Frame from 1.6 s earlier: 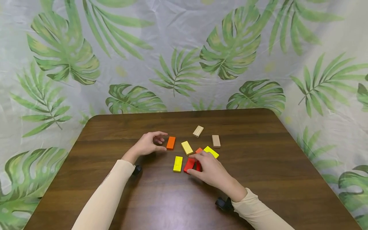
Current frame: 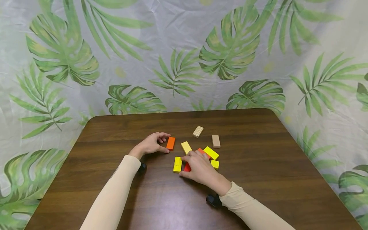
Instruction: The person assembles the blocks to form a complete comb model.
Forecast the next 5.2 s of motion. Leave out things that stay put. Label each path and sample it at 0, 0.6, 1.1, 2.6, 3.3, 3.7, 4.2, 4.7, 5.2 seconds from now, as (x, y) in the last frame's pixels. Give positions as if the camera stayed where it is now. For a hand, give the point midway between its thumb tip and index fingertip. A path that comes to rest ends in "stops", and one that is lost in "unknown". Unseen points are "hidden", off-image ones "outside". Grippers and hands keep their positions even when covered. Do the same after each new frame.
orange rectangular block: (171, 143) (167, 141) (158, 140) stops
yellow rectangular block: (178, 164) (178, 164) (178, 164) (178, 164) (178, 164) (176, 162) (173, 159) (169, 156) (163, 156)
left hand: (173, 143) (170, 141) (160, 139) stops
right hand: (182, 167) (183, 165) (183, 164) (182, 164) (183, 164) (182, 162) (178, 158) (174, 156) (168, 154)

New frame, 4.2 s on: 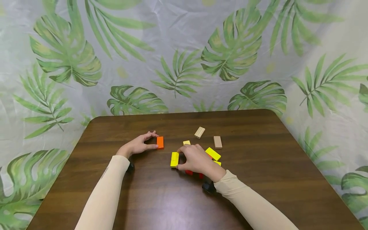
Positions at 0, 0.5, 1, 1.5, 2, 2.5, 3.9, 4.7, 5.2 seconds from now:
yellow rectangular block: (175, 160) (171, 157) (165, 156) (161, 157) stops
right hand: (180, 158) (176, 156) (170, 155) (166, 155) stops

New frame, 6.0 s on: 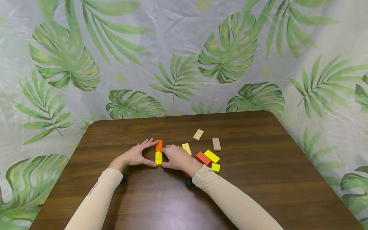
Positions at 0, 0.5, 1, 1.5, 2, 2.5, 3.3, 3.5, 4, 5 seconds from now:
red rectangular block: hidden hidden (200, 172) (200, 172) (200, 172) (200, 171) (187, 169) (182, 171) (168, 173) (165, 176)
right hand: (164, 157) (166, 155) (181, 150) (195, 159) (201, 170) (201, 173) (188, 170) (183, 170) (170, 171) (170, 176)

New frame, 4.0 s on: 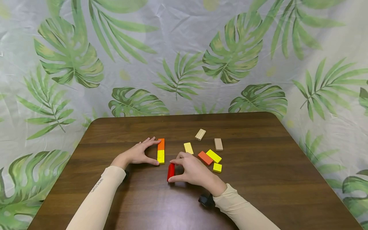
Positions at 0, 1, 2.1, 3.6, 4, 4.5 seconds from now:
red rectangular block: (171, 172) (168, 175) (162, 171) stops

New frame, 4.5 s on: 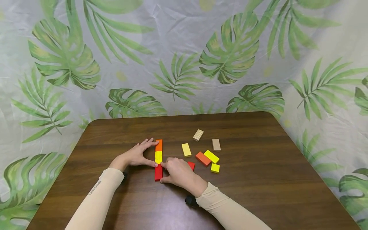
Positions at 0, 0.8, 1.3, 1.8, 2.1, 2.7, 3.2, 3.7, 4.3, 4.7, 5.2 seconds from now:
right hand: (164, 172) (164, 172) (164, 171) (164, 172) (166, 171) (191, 164) (207, 165) (213, 166) (219, 169) stops

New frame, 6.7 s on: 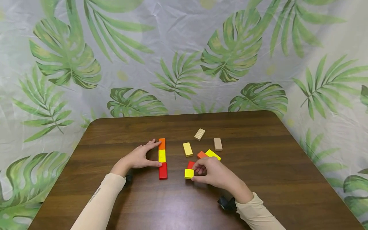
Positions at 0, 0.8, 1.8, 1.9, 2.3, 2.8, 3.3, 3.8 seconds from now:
small yellow square block: (189, 174) (173, 178) (165, 178) (164, 179) (163, 182) stops
right hand: (196, 176) (179, 178) (171, 179) (171, 180) (170, 182) stops

